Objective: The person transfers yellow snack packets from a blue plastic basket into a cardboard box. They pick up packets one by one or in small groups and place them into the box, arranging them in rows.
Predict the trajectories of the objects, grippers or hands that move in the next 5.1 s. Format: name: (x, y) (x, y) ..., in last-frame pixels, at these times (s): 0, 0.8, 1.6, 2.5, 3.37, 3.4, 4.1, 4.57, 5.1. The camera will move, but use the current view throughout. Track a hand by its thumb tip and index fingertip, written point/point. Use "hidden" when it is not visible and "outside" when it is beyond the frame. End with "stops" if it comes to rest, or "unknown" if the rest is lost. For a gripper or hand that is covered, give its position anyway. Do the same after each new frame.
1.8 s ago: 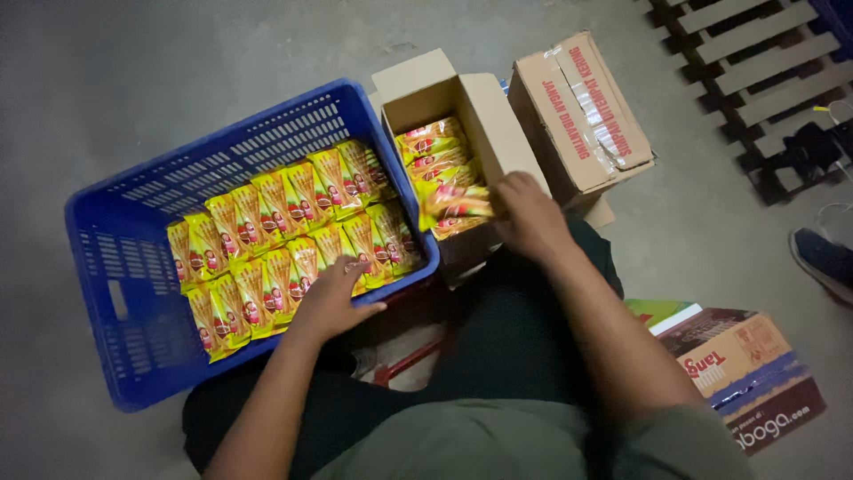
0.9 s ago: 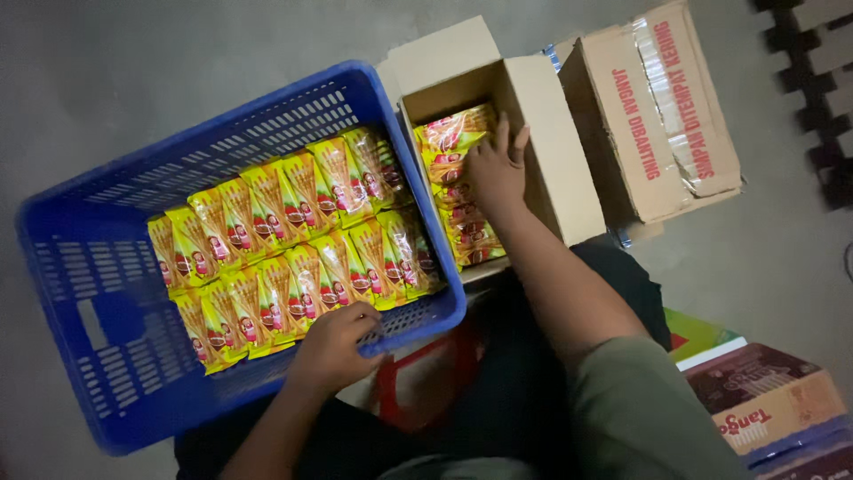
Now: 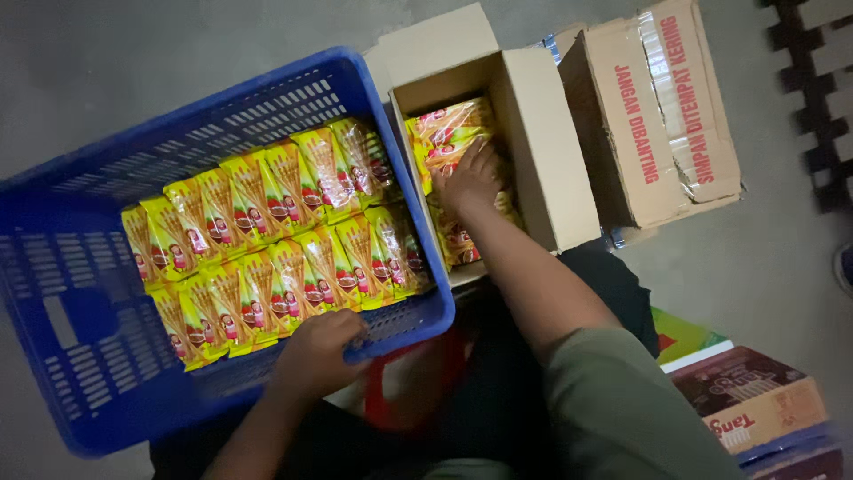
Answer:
blue plastic basket: (233, 256) (241, 248) (300, 205) (312, 203) (307, 206) (307, 205) (232, 242) (233, 251) (233, 251)
bunch of yellow snack packets: (229, 308) (229, 308) (229, 308) (228, 295) (226, 282) (223, 282) (251, 341) (415, 361) (496, 265)
left hand: (368, 363)/(365, 336) (369, 358)/(358, 339) (271, 352)/(269, 328) (233, 318)/(197, 285) (219, 309)/(205, 307) (217, 308)/(204, 306) (231, 401)/(215, 360) (391, 401)/(402, 356) (356, 331)/(354, 315)
right hand: (433, 172)/(482, 141) (424, 190)/(413, 179) (431, 182)/(441, 192) (432, 182)/(439, 203) (427, 182)/(438, 195) (428, 181)/(440, 195) (378, 284)/(355, 256) (454, 375)/(430, 344) (546, 293)/(549, 258)

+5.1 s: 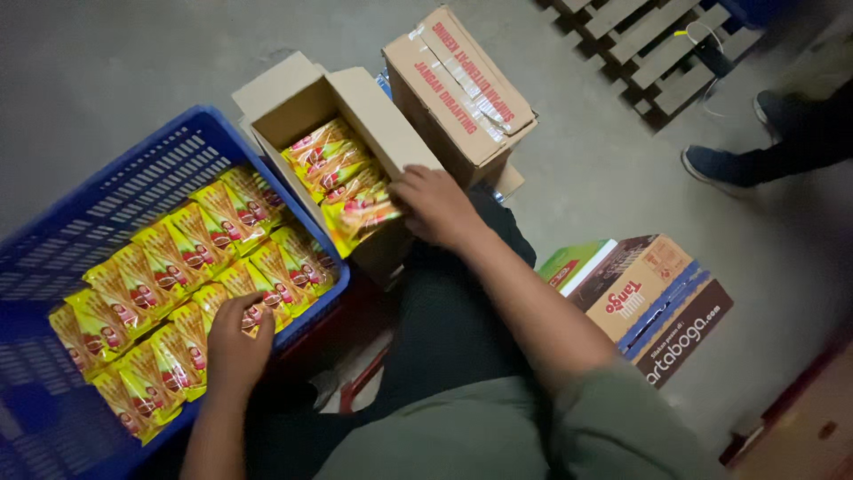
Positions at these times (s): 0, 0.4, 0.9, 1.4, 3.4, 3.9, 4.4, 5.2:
blue plastic basket: (153, 307) (153, 307) (153, 307) (153, 307) (186, 288) (209, 285) (214, 294) (196, 294)
bunch of yellow snack packets: (363, 217) (336, 161) (325, 176) (336, 185) hidden hidden hidden hidden
bunch of yellow snack packets: (128, 287) (128, 287) (128, 287) (128, 287) (128, 287) (128, 287) (113, 292) (71, 308)
left hand: (268, 310)/(262, 296) (266, 308)/(268, 307) (265, 306)/(268, 307) (264, 303)/(269, 307) outside (85, 303)/(69, 299) (114, 306)/(101, 301) (85, 337)/(52, 333)
right hand: (409, 225)/(395, 194) (379, 178)/(366, 149) (346, 182)/(341, 172) (351, 195)/(365, 170) (286, 212)/(302, 206) (296, 212)/(313, 205) (303, 216)/(318, 206) (290, 216)/(306, 209)

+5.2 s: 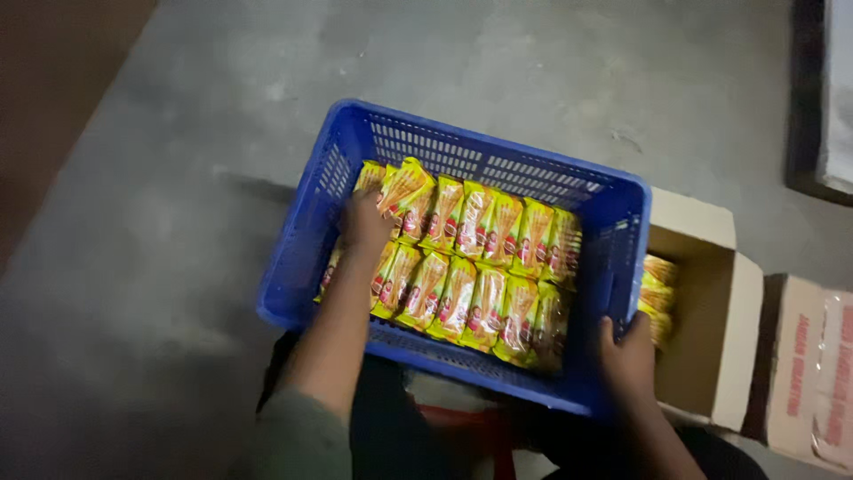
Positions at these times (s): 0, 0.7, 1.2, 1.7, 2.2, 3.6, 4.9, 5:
blue plastic basket: (456, 260) (452, 256) (452, 256) (452, 256) (454, 256) (435, 254) (472, 252) (470, 251)
bunch of yellow snack packets: (403, 191) (516, 378) (575, 428) (662, 366) (631, 349) (632, 342) stops
left hand: (390, 217)/(380, 193) (486, 406)/(495, 370) (563, 458)/(591, 404) (517, 420)/(531, 370) (503, 406)/(523, 377) (495, 397)/(510, 372) (435, 294)/(420, 255) (441, 306)/(422, 257)
right hand: (607, 318)/(619, 324) (567, 424)/(593, 381) (595, 467)/(603, 419) (701, 411)/(712, 380) (656, 353)/(651, 353) (626, 325)/(618, 321) (634, 322)/(627, 323) (635, 324)/(624, 325)

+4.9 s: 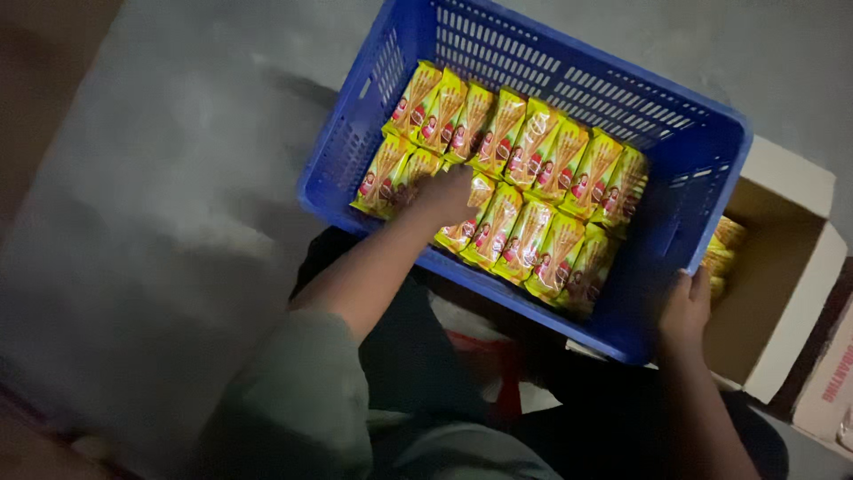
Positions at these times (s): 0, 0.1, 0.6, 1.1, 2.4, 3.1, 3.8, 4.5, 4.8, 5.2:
blue plastic basket: (522, 176) (521, 174) (523, 172) (521, 173) (482, 161) stops
bunch of yellow snack packets: (467, 213) (468, 212) (467, 196) (465, 193) (647, 380) (734, 316) (674, 321) stops
left hand: (478, 211)/(468, 169) (481, 225)/(469, 172) (446, 209)/(437, 172) (435, 209)/(434, 196) (616, 393)/(650, 353) (573, 343)/(567, 314) (570, 340)/(562, 309) (575, 339)/(572, 311) stops
right hand: (687, 274)/(678, 274) (688, 276)/(675, 275) (687, 276)/(678, 273) (688, 274)/(677, 270) (657, 411)/(676, 375) (749, 360)/(761, 347) (665, 336)/(675, 325) (640, 322)/(646, 299) (643, 314)/(639, 304) (630, 313)/(629, 304)

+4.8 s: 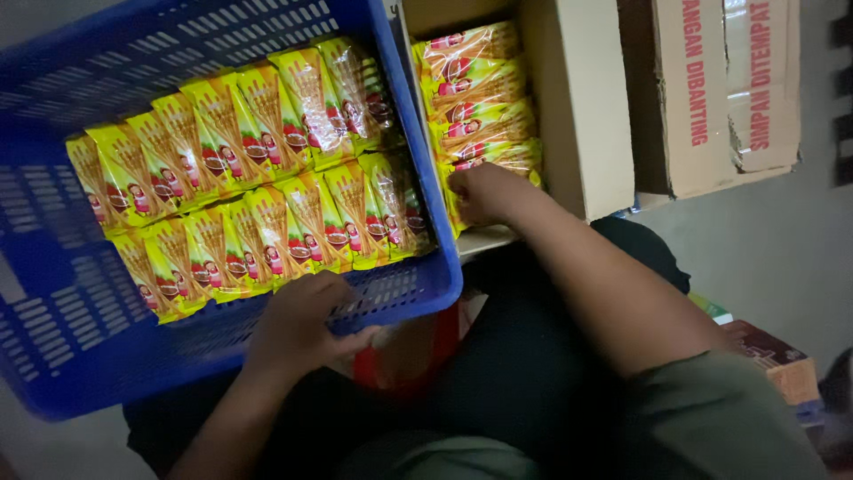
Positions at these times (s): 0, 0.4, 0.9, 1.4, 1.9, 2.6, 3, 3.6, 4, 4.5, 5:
blue plastic basket: (213, 189) (213, 189) (213, 189) (213, 189) (202, 202) (252, 180) (255, 197) (239, 198) (213, 204) (196, 218) (146, 324)
bunch of yellow snack packets: (482, 197) (484, 199) (480, 199) (494, 215) (494, 215) hidden hidden hidden hidden hidden hidden
bunch of yellow snack packets: (217, 132) (217, 132) (217, 132) (217, 132) (217, 132) (217, 132) (217, 132) (205, 130) (187, 143) (225, 243) (388, 333)
left hand: (376, 331)/(351, 304) (376, 330)/(353, 305) (374, 329)/(349, 304) (371, 328)/(339, 312) (369, 336)/(338, 321) (267, 235)/(273, 233) (198, 160)/(168, 148) (217, 163)/(173, 153) (191, 175)/(165, 170) (217, 311)/(183, 268) (361, 387)/(368, 340)
right hand: (464, 211)/(461, 198) (460, 214)/(459, 201) (493, 199)/(511, 203) (495, 138)/(502, 142) (438, 160)/(429, 147) (454, 140)/(457, 137) (455, 148)/(458, 164) (455, 143)/(458, 157) (446, 143)/(448, 166) (445, 150)/(449, 140) (448, 372)/(402, 316)

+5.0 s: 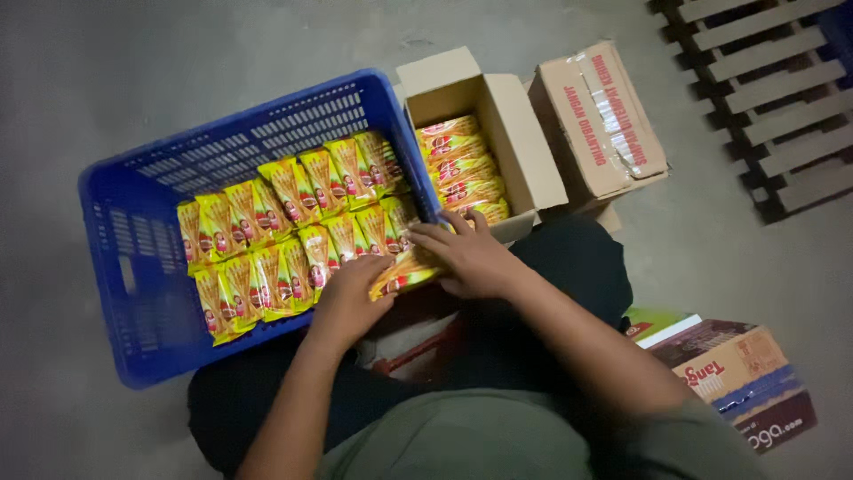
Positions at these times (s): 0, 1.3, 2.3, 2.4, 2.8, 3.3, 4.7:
blue plastic basket: (267, 233) (288, 208) (288, 195) (286, 198) (280, 199) (268, 220) (280, 231)
bunch of yellow snack packets: (405, 273) (445, 127) (442, 131) (442, 134) (443, 132) stops
left hand: (388, 298)/(393, 263) (403, 298)/(401, 275) (402, 303)/(398, 275) (403, 303)/(399, 277) (398, 298)/(398, 273) (396, 301)/(392, 275) (310, 200)/(271, 194)
right hand: (447, 285)/(414, 238) (483, 144)/(471, 112) (420, 136)/(457, 112) (420, 137)/(457, 113) (419, 137)/(457, 109) (431, 171)/(425, 165) (438, 166)/(444, 169)

